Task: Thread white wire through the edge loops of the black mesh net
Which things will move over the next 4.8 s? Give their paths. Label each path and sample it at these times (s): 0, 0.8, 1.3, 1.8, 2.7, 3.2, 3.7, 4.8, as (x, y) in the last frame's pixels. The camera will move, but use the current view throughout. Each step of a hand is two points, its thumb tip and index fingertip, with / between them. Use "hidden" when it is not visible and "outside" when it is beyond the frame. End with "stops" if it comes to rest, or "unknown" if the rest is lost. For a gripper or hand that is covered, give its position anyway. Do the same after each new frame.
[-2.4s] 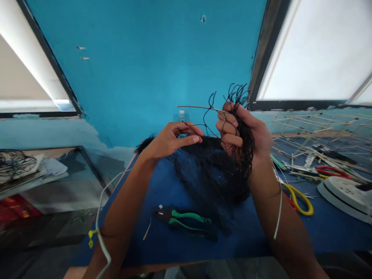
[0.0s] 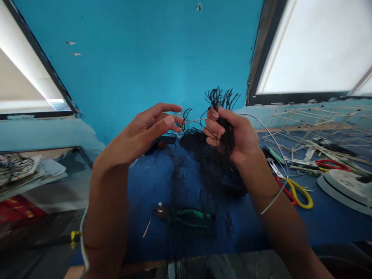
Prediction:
black mesh net: (215, 161) (213, 165) (214, 165) (215, 165) (223, 170) (223, 166) (217, 166) (213, 165)
white wire: (258, 119) (256, 119) (254, 117) (256, 123) (260, 112) (265, 109) (258, 114) (249, 121)
left hand: (177, 119)/(183, 111) (178, 125)/(175, 119) (186, 127)/(182, 124) (186, 127)/(184, 125) (184, 143)/(190, 118) (185, 123)/(185, 124) (187, 123)/(182, 126) (188, 125)/(187, 127)
right hand: (213, 106)/(217, 118) (219, 106)/(224, 116) (207, 110)/(204, 122) (200, 116)/(190, 125) (224, 103)/(226, 112) (229, 102)/(231, 107) (209, 113)/(206, 121) (201, 118)/(194, 131)

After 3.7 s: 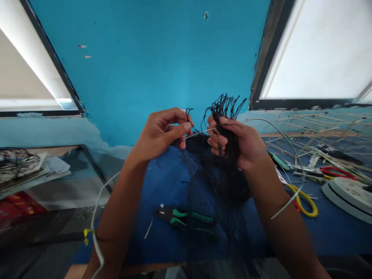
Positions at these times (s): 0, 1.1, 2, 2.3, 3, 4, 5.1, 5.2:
black mesh net: (224, 169) (220, 168) (217, 169) (219, 171) (229, 167) (218, 165) stops
white wire: (266, 120) (257, 127) (255, 128) (255, 128) (271, 119) (260, 126) stops
left hand: (195, 126)/(190, 129) (196, 128)/(194, 130) (192, 117)/(190, 119) (189, 111)/(195, 111) (198, 136)/(194, 135) (193, 133)/(190, 135) (199, 135)/(197, 132) (198, 135)/(196, 132)
right hand: (217, 118)/(213, 125) (210, 122)/(201, 134) (211, 118)/(208, 128) (220, 110)/(217, 126) (248, 95)/(233, 108) (224, 106)/(204, 127) (216, 114)/(201, 128) (217, 114)/(204, 132)

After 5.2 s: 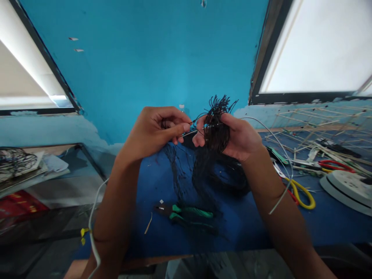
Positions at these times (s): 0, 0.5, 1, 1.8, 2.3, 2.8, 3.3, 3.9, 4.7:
white wire: (257, 120) (263, 116) (271, 115) (262, 117) (268, 115) (262, 118) (260, 118) (264, 114) (272, 116)
left hand: (194, 129)/(192, 127) (186, 121)/(186, 95) (201, 129)/(194, 127) (194, 121)/(192, 121) (192, 132)/(193, 121) (189, 123)/(185, 120) (196, 133)/(190, 130) (192, 137)/(198, 111) (188, 126)/(184, 121)
right hand: (215, 108)/(201, 126) (232, 91)/(229, 118) (252, 83)/(240, 114) (232, 94)/(208, 109) (242, 86)/(224, 115) (227, 98)/(208, 108) (215, 117)/(200, 140) (226, 108)/(224, 129) (237, 91)/(231, 110)

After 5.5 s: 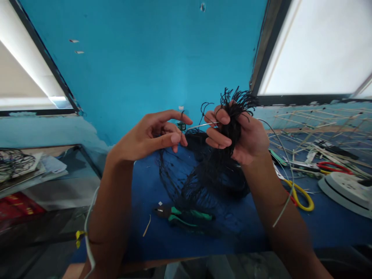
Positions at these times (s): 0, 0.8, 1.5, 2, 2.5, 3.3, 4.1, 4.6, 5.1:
white wire: (264, 122) (267, 114) (266, 120) (263, 122) (259, 128) (251, 127) (250, 128) (262, 131) (274, 120)
left hand: (185, 140)/(194, 125) (173, 138)/(173, 137) (187, 127)/(182, 135) (193, 127)/(193, 126) (193, 129)/(189, 133) (182, 136)/(185, 126) (190, 128)/(190, 122) (182, 145)/(186, 129) (183, 131)/(182, 127)
right hand: (234, 105)/(229, 123) (235, 100)/(231, 119) (225, 100)/(219, 117) (216, 105)/(210, 118) (212, 114)/(195, 127) (207, 121)/(200, 132) (207, 122)/(198, 132) (224, 105)/(213, 118) (228, 101)/(223, 113)

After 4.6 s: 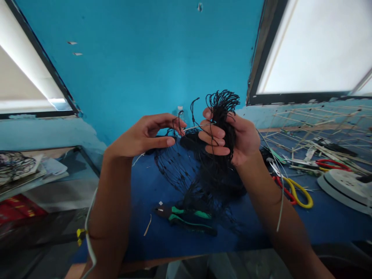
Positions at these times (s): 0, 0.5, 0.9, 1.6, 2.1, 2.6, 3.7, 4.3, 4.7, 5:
white wire: (257, 130) (269, 119) (261, 121) (259, 121) (251, 123) (253, 123) (260, 126) (265, 121) stops
left hand: (179, 145)/(184, 129) (181, 131)/(180, 127) (181, 129)/(180, 126) (184, 134)/(186, 121) (188, 138)/(187, 127) (189, 138)/(191, 126) (189, 125)/(187, 125) (182, 116)/(182, 121) (189, 119)/(187, 121) (191, 126)/(183, 133)
right hand: (220, 105)/(209, 117) (224, 100)/(219, 112) (215, 110)/(209, 122) (217, 99)/(204, 118) (207, 114)/(189, 134) (213, 105)/(206, 133) (232, 92)/(220, 119) (240, 90)/(226, 115) (241, 88)/(222, 120) (224, 97)/(214, 126)

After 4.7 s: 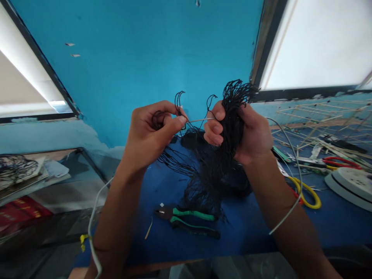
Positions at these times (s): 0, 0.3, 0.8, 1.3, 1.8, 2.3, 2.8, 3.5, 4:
black mesh net: (218, 163) (220, 166) (218, 168) (218, 170) (219, 174) (221, 175) (221, 171) (221, 165) (225, 167)
white wire: (271, 119) (271, 118) (259, 121) (253, 130) (249, 124) (251, 123) (264, 117) (271, 118) (270, 119)
left hand: (189, 119)/(186, 120) (191, 126)/(183, 134) (196, 132)/(192, 132) (183, 131)/(184, 111) (190, 136)/(192, 122) (194, 133)/(190, 124) (180, 110)/(199, 128) (187, 130)/(181, 124) (191, 127)/(185, 121)
right hand: (244, 84)/(224, 119) (225, 94)/(215, 125) (210, 109)/(193, 124) (212, 105)/(196, 125) (210, 111)/(195, 143) (209, 115)/(199, 147) (213, 110)/(213, 133) (235, 86)/(224, 115) (235, 105)/(225, 128)

